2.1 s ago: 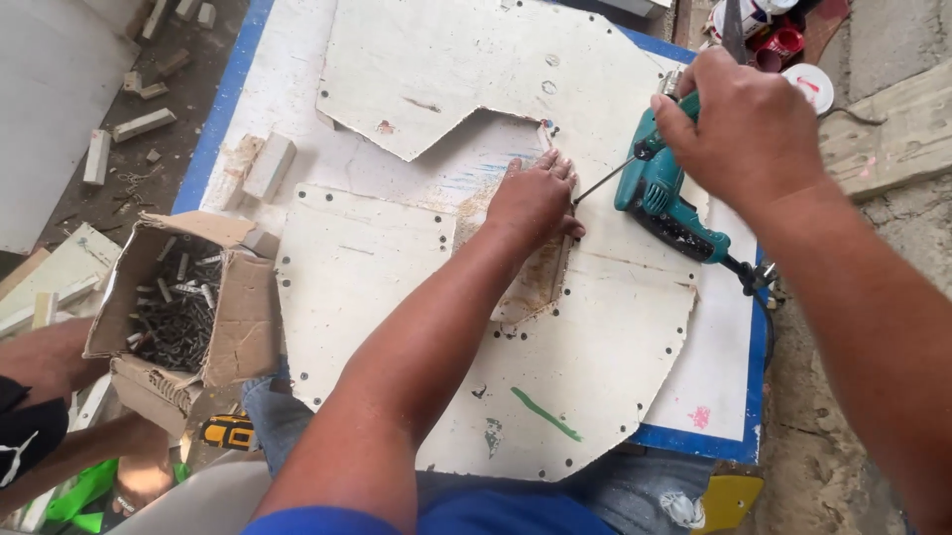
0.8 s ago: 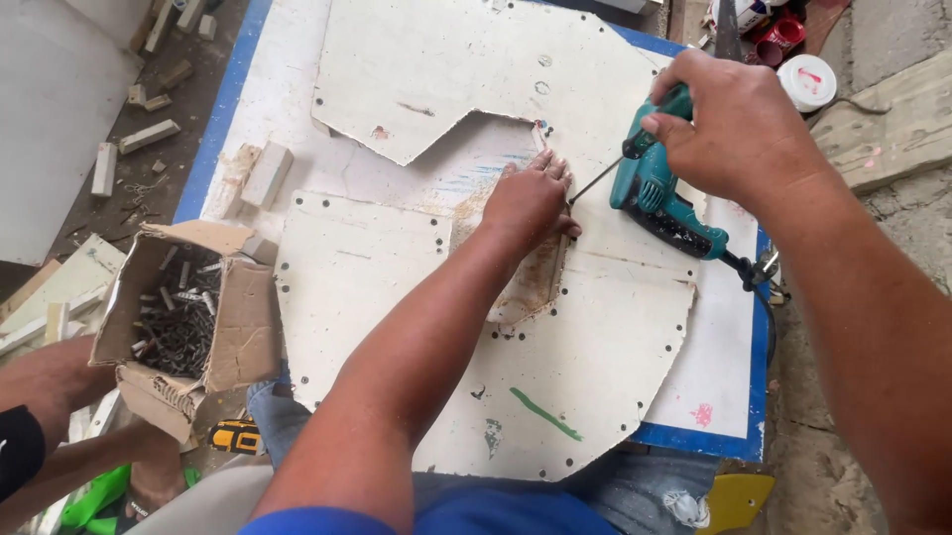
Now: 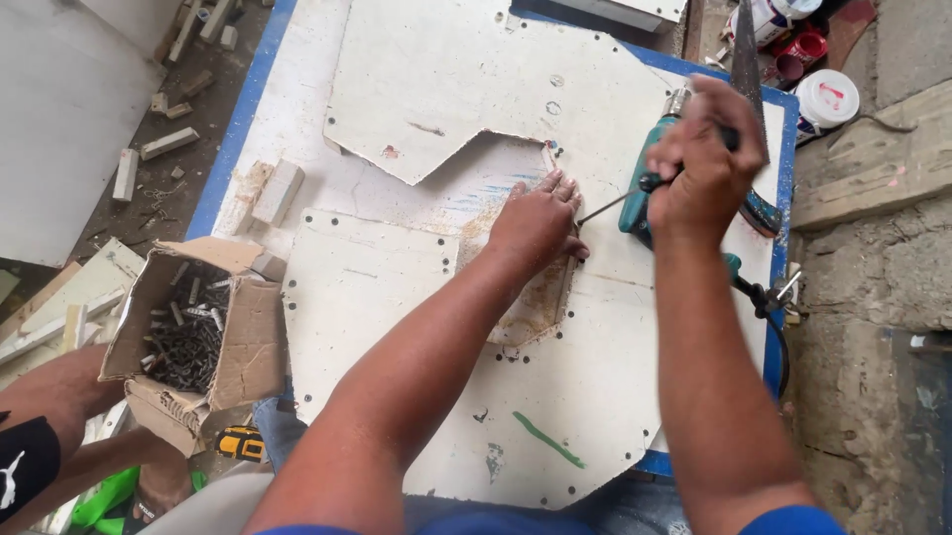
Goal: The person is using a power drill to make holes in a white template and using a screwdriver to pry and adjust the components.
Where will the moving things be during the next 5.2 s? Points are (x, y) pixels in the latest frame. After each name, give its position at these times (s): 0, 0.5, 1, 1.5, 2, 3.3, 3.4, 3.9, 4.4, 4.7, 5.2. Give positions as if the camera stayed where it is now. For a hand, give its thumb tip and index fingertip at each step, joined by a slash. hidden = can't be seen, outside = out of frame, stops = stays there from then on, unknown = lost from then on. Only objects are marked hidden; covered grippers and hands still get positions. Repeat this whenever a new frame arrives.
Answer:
green-handled screwdriver: (643, 186) (633, 189) (635, 180) (633, 179) (635, 188) (621, 212) (624, 207) (636, 202) (647, 187) (652, 111) (624, 114)
right hand: (702, 119)/(699, 101) (683, 123)/(637, 103) (663, 110)/(634, 106) (659, 113)/(634, 111) (689, 112)/(652, 99) (635, 176)/(606, 203) (634, 179)/(603, 165) (651, 153)/(628, 134) (710, 93)/(663, 118) (738, 11)/(694, 63) (696, 17)/(661, 67)

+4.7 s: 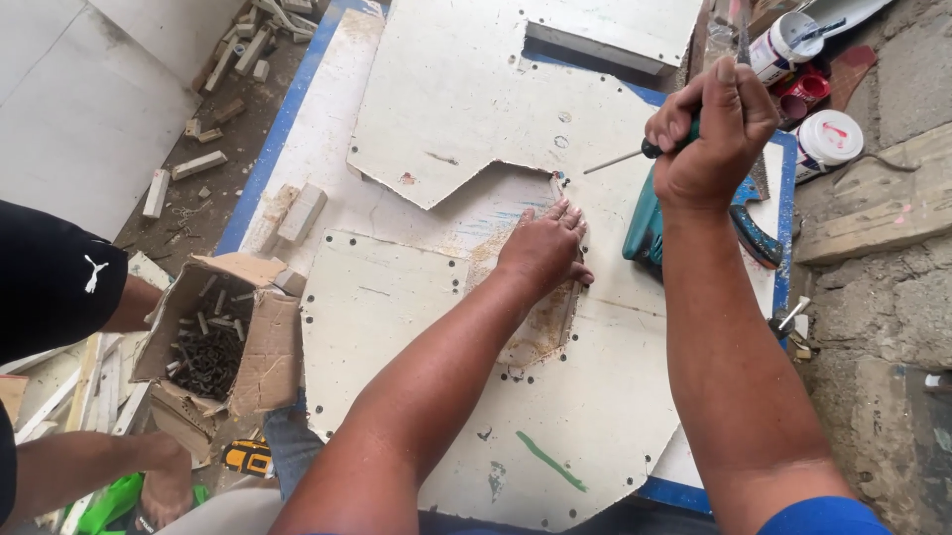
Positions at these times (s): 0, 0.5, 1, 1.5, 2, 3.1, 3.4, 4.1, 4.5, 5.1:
green-handled screwdriver: (649, 150) (624, 151) (605, 128) (607, 147) (623, 145) (621, 143) (617, 140) (611, 135) stops
right hand: (723, 66)/(686, 109) (687, 68)/(657, 110) (606, 92)/(633, 57) (635, 141)/(598, 93) (642, 94)/(653, 76) (647, 107)/(659, 78) (631, 106)/(646, 55) (630, 103)/(637, 76) (628, 105)/(632, 76) (632, 119)/(614, 101)

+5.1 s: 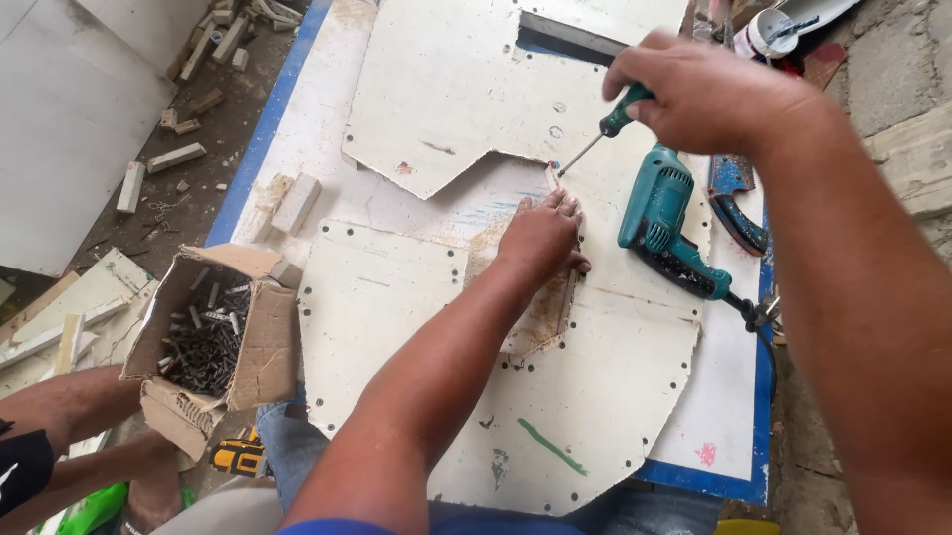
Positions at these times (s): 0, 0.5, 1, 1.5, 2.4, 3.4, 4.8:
left hand: (588, 275)/(576, 215) (589, 275)/(576, 214) (588, 275)/(577, 213) (588, 277)/(577, 215) (589, 275)/(578, 213) (639, 134)/(645, 108) (639, 135)/(629, 134)
right hand: (632, 108)/(613, 90) (614, 75)/(648, 73) (626, 99)/(621, 70) (615, 73)/(655, 72) (617, 107)/(618, 76) (614, 55)/(604, 63) (576, 74)/(543, 35)

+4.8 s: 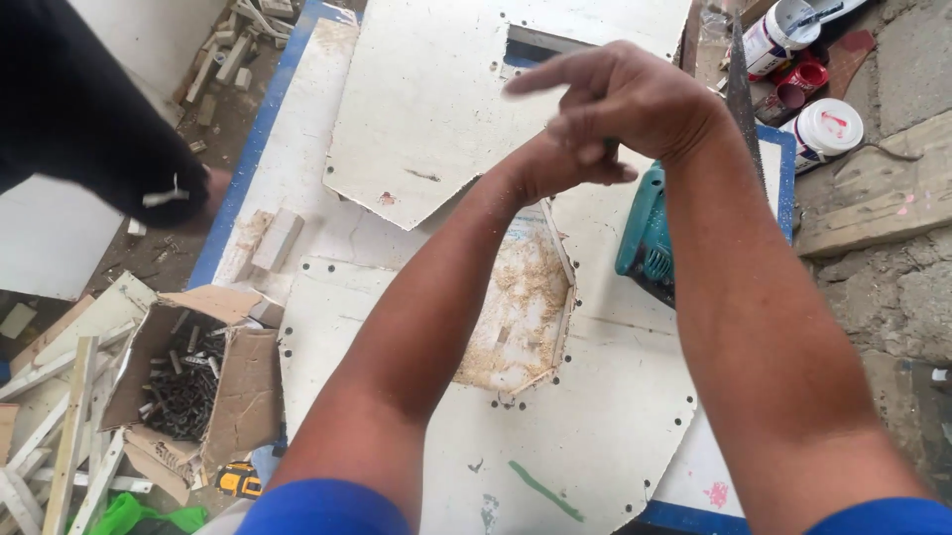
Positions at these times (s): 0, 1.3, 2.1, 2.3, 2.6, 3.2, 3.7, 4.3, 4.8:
green-handled screwdriver: (592, 149) (582, 146) (588, 127) (593, 141) (581, 125) (591, 151) (602, 154) (606, 134) (608, 139)
left hand: (633, 159)/(622, 158) (627, 163)/(617, 129) (622, 139)/(619, 144) (627, 174)/(636, 166) (616, 142)/(611, 137) (627, 174)/(646, 173) (638, 167)/(648, 164) (629, 153)/(622, 156) (627, 148)/(623, 153)
right hand: (552, 106)/(517, 64) (558, 106)/(523, 54) (597, 47)/(574, 36) (544, 85)/(516, 47) (581, 44)/(563, 25) (550, 116)/(517, 88) (583, 114)/(541, 97) (652, 34)/(636, 8) (657, 28)/(635, 11)

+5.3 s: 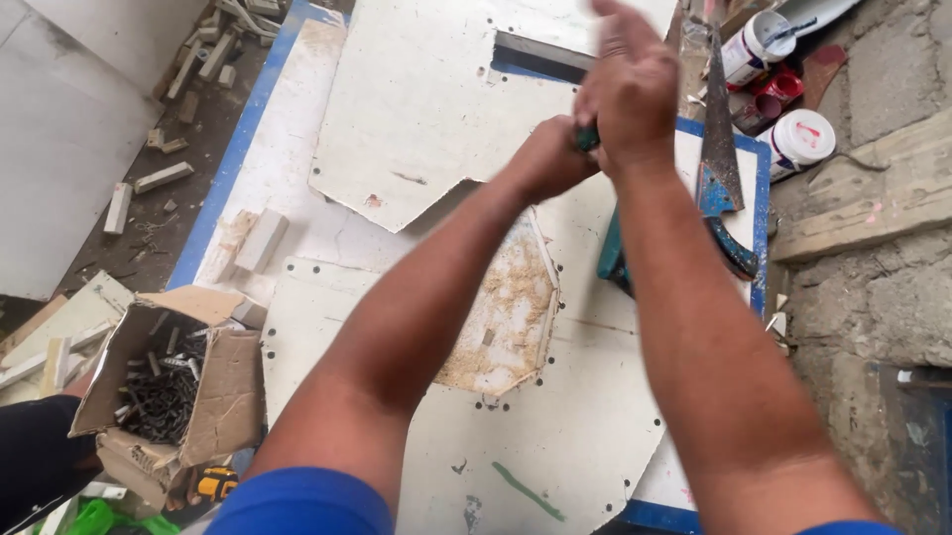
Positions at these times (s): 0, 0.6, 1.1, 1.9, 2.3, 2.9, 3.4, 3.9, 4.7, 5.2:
green-handled screwdriver: (583, 140) (589, 129) (577, 142) (577, 154) (579, 144) (586, 151) (574, 155) (585, 152) (567, 148) (562, 143)
left hand: (602, 157)/(595, 156) (596, 137)/(591, 152) (597, 152)/(588, 163) (592, 158)/(578, 169) (590, 161)/(583, 172) (601, 171)/(588, 177) (591, 160)/(586, 171) (594, 155)/(582, 168) (572, 164)/(570, 175) (578, 147)/(572, 162)
right hand: (621, 33)/(594, 11) (649, 32)/(634, 8) (611, 35)/(596, 4) (589, 71)/(568, 52) (621, 52)/(600, 28) (635, 54)/(629, 15) (568, 77)/(547, 37) (567, 106)/(527, 70) (596, 56)/(585, 24) (547, 76)/(527, 44)

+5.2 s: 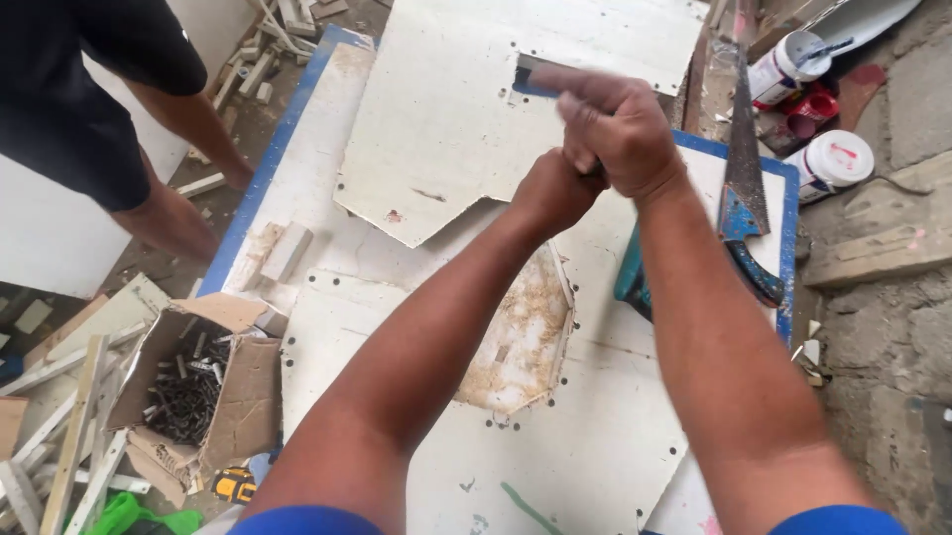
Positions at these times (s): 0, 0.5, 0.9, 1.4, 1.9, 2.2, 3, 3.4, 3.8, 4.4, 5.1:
green-handled screwdriver: (580, 166) (583, 169) (699, 331) (646, 498) (594, 415) (585, 417) stops
left hand: (596, 171)/(590, 185) (549, 223)/(552, 175) (594, 373)/(594, 326) (456, 349)/(457, 311) (499, 354)/(501, 346) (496, 353)/(499, 343) (489, 349)/(506, 341) (476, 352)/(506, 331) (533, 364)/(548, 355) (571, 411)/(576, 375) (591, 405)/(575, 360)
right hand: (564, 104)/(546, 72) (572, 129)/(591, 108) (732, 388)/(742, 370) outside/(666, 515) (592, 465)/(586, 436) (623, 456)/(626, 427) (698, 416)/(701, 382) (698, 412)/(700, 395) (701, 402)/(700, 393) (585, 411)/(580, 379) (601, 417)/(600, 382)

